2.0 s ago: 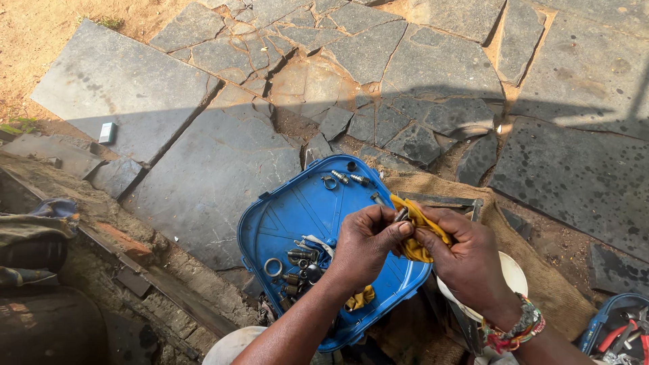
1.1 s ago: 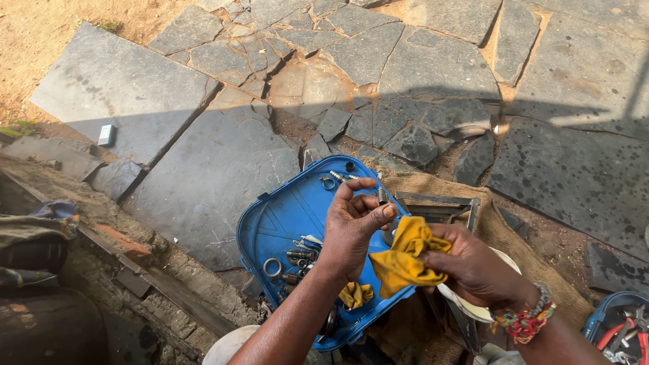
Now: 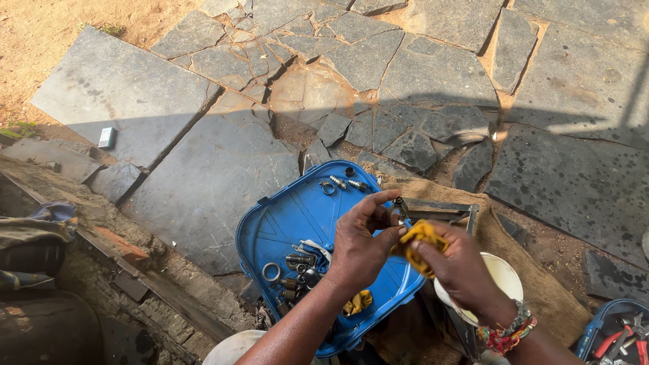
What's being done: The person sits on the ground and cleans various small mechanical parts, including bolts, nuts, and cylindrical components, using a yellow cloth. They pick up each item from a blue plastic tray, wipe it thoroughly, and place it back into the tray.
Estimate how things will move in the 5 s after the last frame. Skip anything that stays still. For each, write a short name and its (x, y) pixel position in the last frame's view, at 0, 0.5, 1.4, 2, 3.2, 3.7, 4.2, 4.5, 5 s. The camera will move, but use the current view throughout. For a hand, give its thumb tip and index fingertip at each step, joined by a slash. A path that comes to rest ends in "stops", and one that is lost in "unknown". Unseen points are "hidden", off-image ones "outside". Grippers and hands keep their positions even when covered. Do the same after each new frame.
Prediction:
yellow wiping cloth: (422, 244) (407, 231) (423, 246) (392, 234) (357, 224) (348, 268) (327, 275) (356, 262) (458, 219)
metal hose clamp ring: (400, 210) (399, 210) (398, 211) (367, 209) (316, 187) stops
round black cap: hidden hidden hidden hidden (321, 271) (321, 271) (323, 272) (344, 239) (383, 217)
left hand: (404, 232)/(397, 192) (400, 247)/(400, 194) (391, 210)/(389, 200) (337, 169)/(320, 159) (205, 151)/(223, 144) (211, 155)/(225, 144) (211, 150)/(227, 143) (253, 147)/(273, 146) (328, 188)/(390, 182)
right hand: (416, 244)/(407, 236) (414, 246)/(395, 217) (419, 212)/(414, 213) (377, 222)/(382, 207) (346, 222)/(348, 219) (338, 268)/(340, 262) (319, 283)/(320, 263) (338, 251)/(338, 239) (474, 193)/(457, 185)

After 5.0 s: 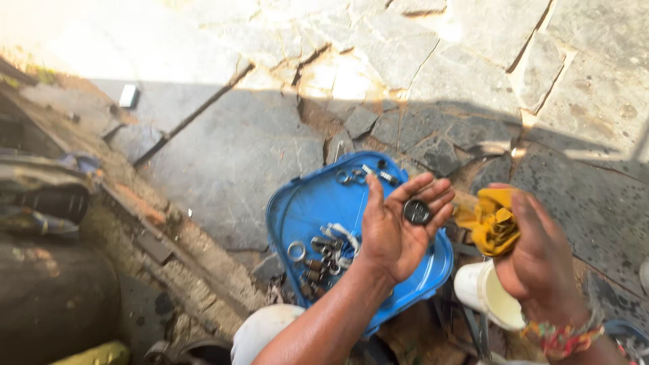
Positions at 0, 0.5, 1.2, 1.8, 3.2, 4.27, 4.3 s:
yellow wiping cloth: (492, 220) (427, 236) (446, 240) (454, 237) (459, 243) (457, 248) (457, 248)
round black cap: (416, 212) (424, 220) (435, 231) (455, 247) hidden (476, 237) (473, 238)
left hand: (366, 179)/(428, 179) (384, 195)/(409, 190) (435, 198)/(430, 216) (464, 233)/(458, 242) (460, 255)/(466, 245) (464, 243)/(466, 241) (463, 241)/(462, 242)
right hand: (511, 197)/(493, 188) (430, 249)/(419, 225) (453, 224)/(427, 220) (473, 205)/(463, 221) (504, 193)/(428, 197) (513, 235)/(450, 193) (498, 243)/(448, 196)

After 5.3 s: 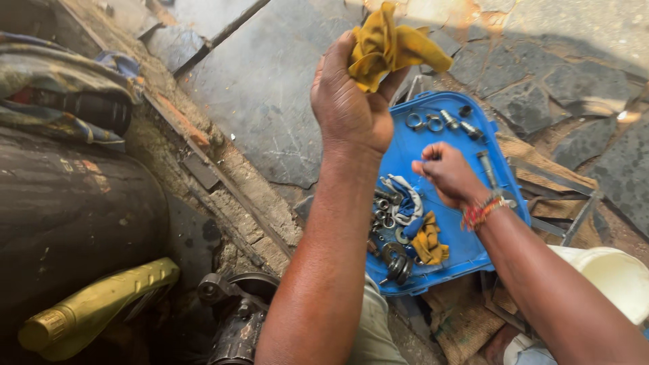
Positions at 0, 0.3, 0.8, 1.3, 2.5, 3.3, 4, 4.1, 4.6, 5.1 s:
yellow wiping cloth: (390, 49) (391, 53) (399, 55) (404, 57) (411, 68) (417, 71) (421, 72) (422, 73) (517, 190) (564, 240)
dark hollow bolt: hidden hidden hidden hidden (406, 197) (405, 204) (461, 207) (473, 207) (550, 211) (558, 220)
silver sleeve nut: hidden hidden hidden hidden hidden hidden hidden hidden (551, 202) (578, 216)
left hand: (343, 38)/(353, 33) (345, 38)/(348, 36) (354, 38)/(357, 36) (360, 39)/(363, 36) (391, 46)/(374, 35) (397, 46)/(384, 36) (402, 49)/(392, 42) (403, 46)/(391, 37) (535, 216)/(552, 165) (567, 192)/(575, 173)
right hand: (415, 165)/(421, 160) (380, 133)/(385, 129) (389, 143)/(393, 135) (391, 191)/(391, 186) (399, 203)/(402, 198) (395, 206)/(401, 201) (380, 207)/(395, 204) (383, 202)/(392, 202) (581, 205)/(532, 200) (555, 227)/(551, 200)

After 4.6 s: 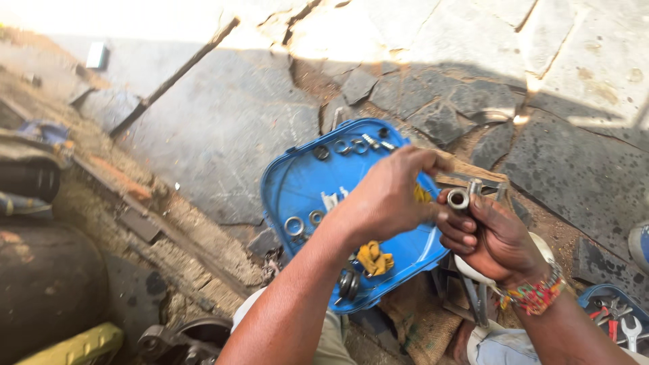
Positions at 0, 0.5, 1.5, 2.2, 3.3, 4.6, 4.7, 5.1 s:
yellow wiping cloth: (422, 193) (472, 230) (459, 186) (477, 187) (480, 183) (476, 207) (488, 206) (470, 200)
dark hollow bolt: (458, 207) (483, 213) (471, 216) hidden (473, 208) (486, 208) (499, 216) (487, 211)
silver sleeve nut: (457, 199) (482, 207) hidden hidden hidden hidden hidden (515, 231)
left hand: (439, 214)/(444, 167) (465, 188)/(472, 170) (483, 183)/(482, 173) (481, 176)/(476, 156) (484, 165)/(480, 135) (494, 172)/(474, 181) (512, 171)/(494, 175) (486, 167)/(466, 182)
right hand: (479, 197)/(443, 199) (465, 220)/(459, 196) (479, 225)/(446, 195) (492, 204)/(470, 202) (481, 207)/(467, 208) (497, 210)/(467, 222) (493, 229)/(491, 206) (480, 227)/(492, 209)

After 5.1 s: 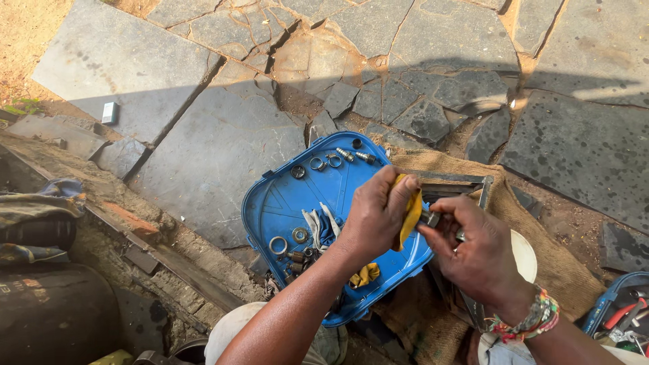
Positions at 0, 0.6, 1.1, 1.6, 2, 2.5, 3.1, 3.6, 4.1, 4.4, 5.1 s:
yellow wiping cloth: (410, 211) (430, 202) (417, 222) (414, 224) (409, 226) (404, 224) (396, 216) (399, 204) (413, 199) (412, 211) (419, 227)
dark hollow bolt: (429, 219) (420, 196) (442, 213) (434, 214) (431, 216) (428, 220) (420, 216) (416, 231) (444, 200) (442, 209) (441, 220)
silver sleeve nut: (460, 235) (418, 184) (459, 213) (454, 213) (449, 213) hidden hidden hidden hidden hidden hidden
left hand: (416, 178)/(406, 193) (420, 200)/(425, 170) (430, 210)/(426, 182) (426, 215)/(427, 211) (416, 210)/(422, 201) (418, 209)/(431, 207) (412, 200)/(418, 193) (422, 205)/(426, 195) (393, 190)/(403, 170) (415, 216)/(419, 197) (421, 205)/(417, 207)
right hand: (427, 235)/(437, 216) (423, 221)/(424, 223) (444, 226)/(440, 206) (446, 212)/(447, 211) (444, 220)/(441, 207) (429, 215)/(440, 234) (430, 219)/(432, 235) (432, 211)/(421, 233) (439, 210)/(440, 193) (440, 219)/(440, 200) (445, 228)/(447, 217)

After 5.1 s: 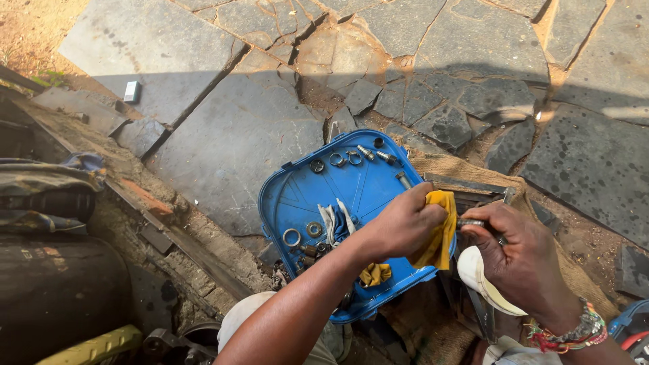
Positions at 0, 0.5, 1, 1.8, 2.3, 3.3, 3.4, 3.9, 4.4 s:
yellow wiping cloth: (438, 229) (404, 173) (382, 151) (275, 111) (415, 159) (411, 171) (414, 173) (419, 192) (404, 196)
dark hollow bolt: (469, 222) (438, 200) (404, 193) (351, 167) stops
silver sleeve nut: hidden hidden hidden (382, 183) (397, 181) (444, 176) (444, 178) (444, 189) (432, 198)
left hand: (443, 207)/(437, 208) (385, 152)/(395, 157) (390, 154)/(386, 142) (271, 103)/(274, 103) (414, 170)/(410, 152) (415, 174)/(414, 163) (422, 176)/(418, 169) (436, 203)/(436, 194) (421, 197)/(423, 191)
right hand: (466, 232)/(469, 221) (456, 215)/(455, 201) (433, 212)/(431, 204) (373, 165)/(377, 167) (483, 158)/(434, 115) (448, 187)/(445, 161) (447, 190)/(448, 164) (448, 204)/(447, 179) (434, 212)/(431, 186)

